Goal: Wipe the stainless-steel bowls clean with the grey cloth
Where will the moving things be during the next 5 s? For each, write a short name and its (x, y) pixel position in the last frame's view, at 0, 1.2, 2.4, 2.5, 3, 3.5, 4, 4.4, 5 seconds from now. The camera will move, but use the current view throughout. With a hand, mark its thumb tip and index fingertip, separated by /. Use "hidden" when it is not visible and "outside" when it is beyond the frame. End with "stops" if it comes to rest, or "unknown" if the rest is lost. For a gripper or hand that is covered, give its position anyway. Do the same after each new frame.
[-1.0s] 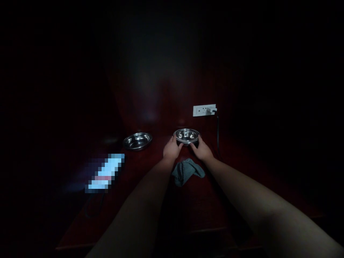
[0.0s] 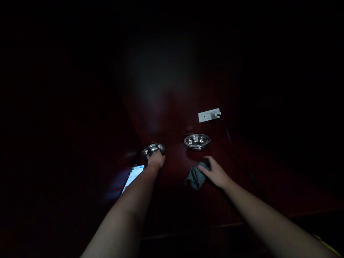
stainless-steel bowl: (154, 150) (158, 138) (182, 150) (184, 151) (187, 155) (186, 157) (187, 158) (193, 164) (199, 167)
grey cloth: (197, 176) (197, 169) (199, 146) (203, 148) (206, 153) (206, 156) (207, 151) (198, 153) (193, 152)
left hand: (165, 156)/(161, 152) (156, 144)/(156, 142) (184, 164)/(188, 161) (186, 165)/(190, 162) (188, 169)/(193, 167) (172, 157)/(169, 151) (176, 164)/(177, 159) (181, 166)/(181, 157) (185, 168)/(187, 154)
right hand: (200, 166)/(203, 158) (203, 163)/(201, 164) (198, 144)/(195, 144) (202, 144)/(200, 144) (200, 146)/(197, 147) (198, 153)/(197, 151) (206, 143)/(204, 147) (195, 151)/(196, 154) (189, 160)/(189, 161)

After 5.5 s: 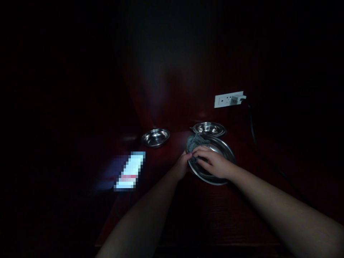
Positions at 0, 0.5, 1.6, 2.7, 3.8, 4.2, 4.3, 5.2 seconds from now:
stainless-steel bowl: (211, 160) (207, 155) (209, 158) (206, 156) (206, 154) stops
grey cloth: (197, 145) (201, 158) (197, 148) (197, 164) (197, 148) (200, 145) (200, 145) (198, 158)
left hand: (193, 154)/(197, 147) (193, 149)/(193, 141) (195, 153)/(193, 144) (190, 152)/(192, 143) stops
right hand: (198, 161)/(192, 161) (202, 170)/(198, 170) (201, 160)/(192, 150) (203, 170)/(196, 169) (198, 161)/(195, 147) (202, 158)/(201, 147) (203, 158)/(201, 148) (199, 166)/(200, 162)

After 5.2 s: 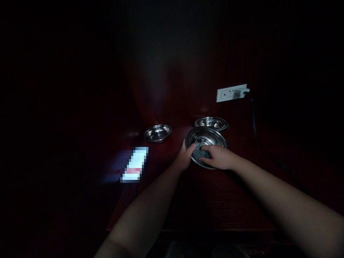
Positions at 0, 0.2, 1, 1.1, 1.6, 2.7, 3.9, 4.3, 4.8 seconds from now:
grey cloth: (199, 152) (200, 152) (199, 154) (199, 153) (201, 147) (204, 150) (198, 151) (202, 146) (206, 141)
left hand: (195, 144)/(193, 135) (195, 144)/(194, 137) (193, 142)/(194, 137) (194, 143)/(194, 137) (198, 145)/(196, 139) (195, 146)/(195, 138) (188, 140)/(197, 139) (191, 140)/(198, 140) (192, 139)/(197, 139)
right hand: (201, 159)/(202, 156) (200, 161)/(201, 157) (200, 163)/(194, 157) (199, 162)/(193, 156) (199, 159)/(190, 149) (209, 157)/(212, 159) (203, 164)/(191, 153) (204, 159)/(194, 144) (207, 154)/(203, 143)

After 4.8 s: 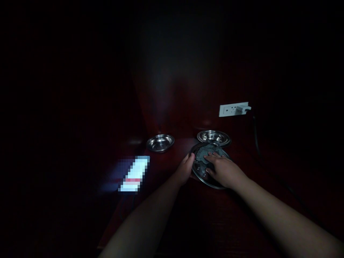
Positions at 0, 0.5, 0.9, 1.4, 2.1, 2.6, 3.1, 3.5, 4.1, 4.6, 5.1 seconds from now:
grey cloth: (208, 156) (211, 162) (205, 172) (201, 169) (200, 165) (201, 166) (201, 165) (203, 161) (206, 159) (205, 163) (207, 166)
right hand: (208, 169)/(205, 157) (213, 166)/(216, 167) (206, 175)/(208, 179) (200, 171)/(200, 174) (201, 171)/(197, 169) (201, 173)/(197, 174) (199, 171)/(192, 161) (200, 168)/(195, 157) (208, 160)/(211, 157) (203, 167)/(198, 158) (212, 164)/(211, 159)

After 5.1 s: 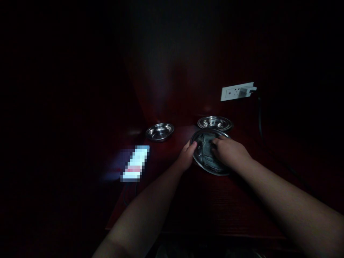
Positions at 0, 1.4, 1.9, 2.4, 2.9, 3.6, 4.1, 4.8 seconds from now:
grey cloth: (209, 151) (202, 156) (204, 147) (207, 150) (205, 149) (206, 154) (203, 146) (205, 151)
right hand: (214, 149)/(213, 145) (202, 159)/(197, 153) (203, 153)/(199, 141) (211, 148)/(214, 145) (207, 151)/(201, 141) (207, 150)/(209, 139) (204, 152)/(203, 141) (205, 153)/(199, 143)

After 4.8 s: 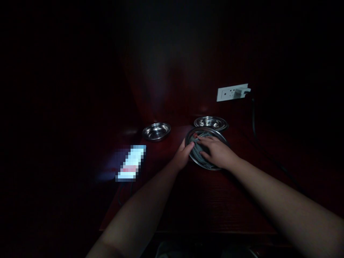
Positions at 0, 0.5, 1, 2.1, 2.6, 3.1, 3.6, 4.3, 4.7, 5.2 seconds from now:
grey cloth: (200, 150) (201, 149) (200, 152) (200, 147) (199, 149) (199, 149) (201, 151) (200, 160) (201, 160) (203, 162)
right hand: (201, 152)/(195, 142) (201, 153)/(191, 145) (201, 153)/(195, 139) (200, 156)/(198, 143) (201, 154)/(197, 144) (201, 155)/(197, 144) (203, 155)/(206, 151) (197, 158)/(196, 162) stops

